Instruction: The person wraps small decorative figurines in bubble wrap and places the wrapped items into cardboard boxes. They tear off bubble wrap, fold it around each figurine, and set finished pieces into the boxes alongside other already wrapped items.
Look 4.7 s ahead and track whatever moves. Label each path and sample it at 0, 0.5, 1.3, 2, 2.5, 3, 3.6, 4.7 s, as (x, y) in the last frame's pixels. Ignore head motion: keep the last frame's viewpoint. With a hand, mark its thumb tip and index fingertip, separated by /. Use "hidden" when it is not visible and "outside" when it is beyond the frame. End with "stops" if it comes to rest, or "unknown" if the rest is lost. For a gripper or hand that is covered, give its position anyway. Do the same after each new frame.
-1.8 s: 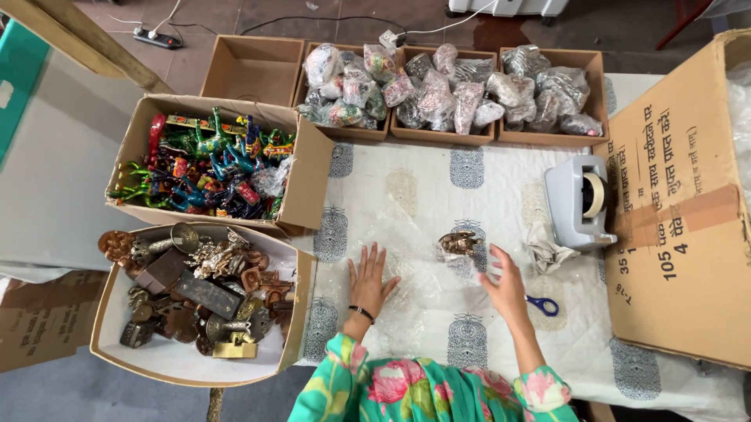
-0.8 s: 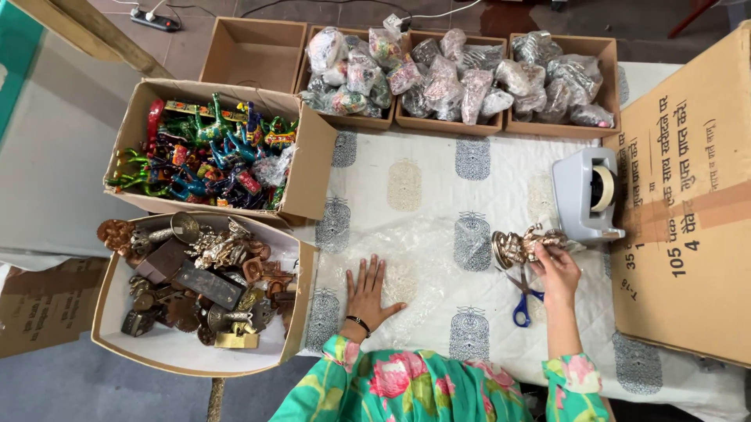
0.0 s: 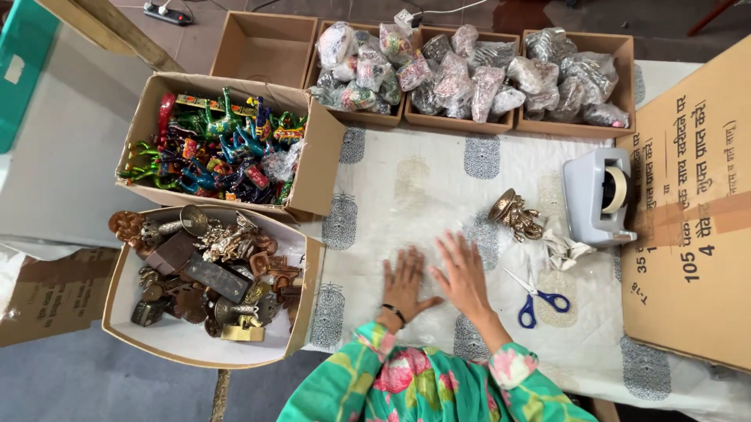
small brass figurine: (515, 216) (515, 216) (515, 216) (509, 213) (509, 215) (512, 222) (455, 256) (442, 272)
left hand: (440, 299)/(415, 252) (370, 284)/(353, 259) (377, 277)/(367, 265) (424, 309)/(416, 266) (419, 322)/(407, 272) (448, 299)/(423, 252) (425, 300)/(401, 258) (425, 312)/(407, 263)
right hand: (433, 265)/(445, 236) (437, 269)/(453, 235) (439, 267)/(455, 235) (497, 230)/(530, 199) (503, 235)/(525, 213) (497, 244)/(527, 233) (454, 276)/(470, 250) (441, 294)/(458, 256)

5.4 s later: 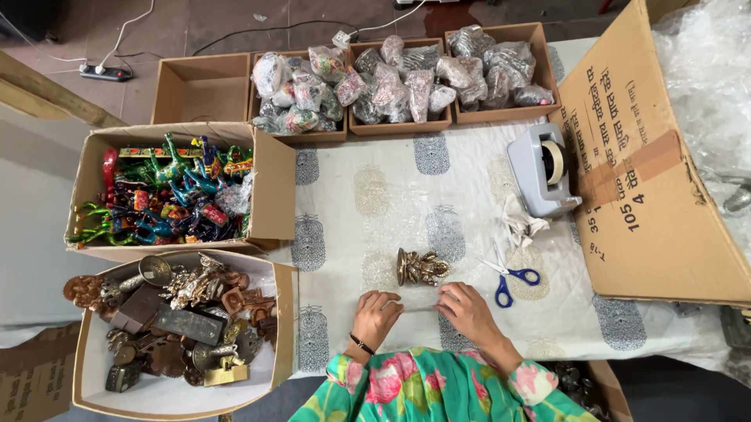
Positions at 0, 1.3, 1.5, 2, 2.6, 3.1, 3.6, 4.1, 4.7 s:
small brass figurine: (421, 268) (421, 268) (421, 268) (430, 251) (424, 245) (423, 245) (417, 276) (419, 293) (416, 292)
clear bubble wrap sheet: (408, 252) (419, 229) (422, 226) (424, 222) (422, 223) (419, 229) (416, 275) (413, 281) (411, 281)
left hand: (400, 311)/(399, 306) (407, 259)/(409, 242) (414, 265)/(419, 253) (418, 276)/(416, 234) (408, 267)/(420, 223) (405, 259)/(413, 214) (405, 294)/(400, 262) (410, 313)/(399, 280) (406, 309)/(390, 285)
right hand: (440, 309)/(443, 302) (444, 260)/(449, 257) (443, 255)/(448, 253) (447, 241)/(452, 231) (428, 264)/(430, 231) (429, 259)/(430, 233) (437, 283)/(435, 262) (425, 254)/(436, 222) (433, 246)/(439, 230)

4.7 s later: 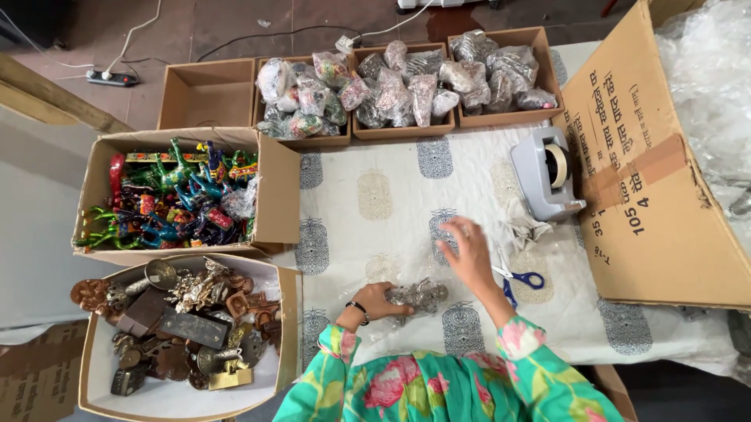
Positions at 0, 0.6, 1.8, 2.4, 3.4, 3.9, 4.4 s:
clear bubble wrap sheet: (413, 286) (409, 291) (405, 287) (407, 301) (414, 297) (418, 289) (416, 288)
left hand: (409, 314)/(392, 290) (408, 310)/(393, 295) (402, 333)/(405, 301) (402, 330)/(398, 308) (417, 311)/(407, 280) (402, 293)/(409, 282) (401, 295)/(408, 283)
right hand: (434, 251)/(441, 234) (418, 329)/(409, 283) (401, 269)/(404, 260) (422, 307)/(423, 299) (430, 298)/(425, 289) (432, 295)/(429, 278) (431, 299)/(423, 287)

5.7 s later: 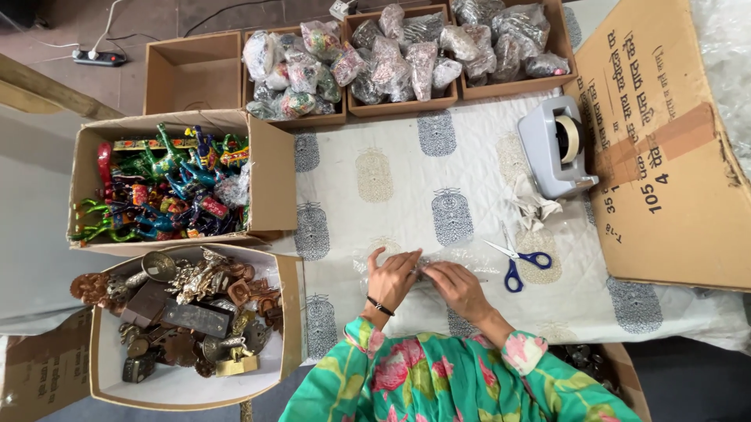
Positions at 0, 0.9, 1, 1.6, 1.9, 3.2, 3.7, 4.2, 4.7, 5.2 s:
small brass figurine: (420, 274) (417, 271) (417, 271) (422, 273) (422, 272) (423, 260) stops
clear bubble wrap sheet: (420, 267) (419, 264) (418, 264) (421, 266) (422, 265) (422, 254) stops
left hand: (415, 269)/(417, 256) (415, 256)/(416, 252) (416, 258)/(416, 254) (420, 278)/(421, 257) (416, 278)/(419, 260) (414, 258)/(416, 251) (417, 255)/(417, 250) (419, 260)/(419, 255) (417, 248)/(418, 247) (418, 258)/(419, 246)
right hand: (434, 282)/(426, 269) (422, 287)/(419, 257) (425, 283)/(419, 257) (429, 278)/(425, 262) (423, 279)/(424, 251) (424, 269)/(435, 271) (423, 265)/(439, 270) (425, 265)/(441, 269) (423, 267)/(440, 270) (424, 263)/(425, 244)

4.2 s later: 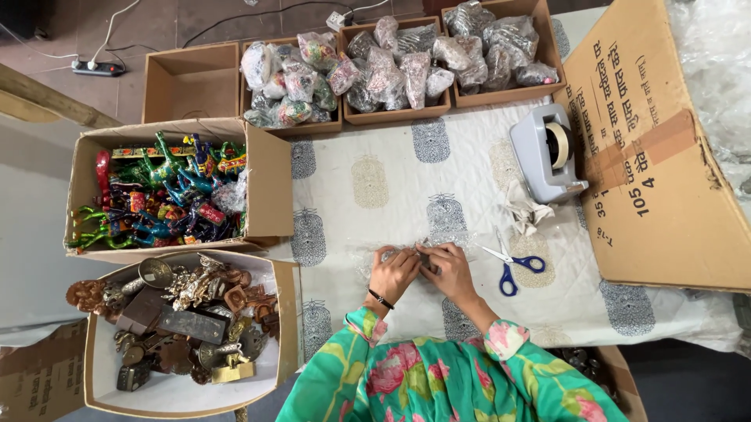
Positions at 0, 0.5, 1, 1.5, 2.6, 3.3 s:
right hand: (421, 268)/(438, 272) (420, 270)/(436, 272) (421, 266)/(421, 247) (443, 247)/(415, 229) (445, 234)/(431, 228) (471, 255)/(462, 248)

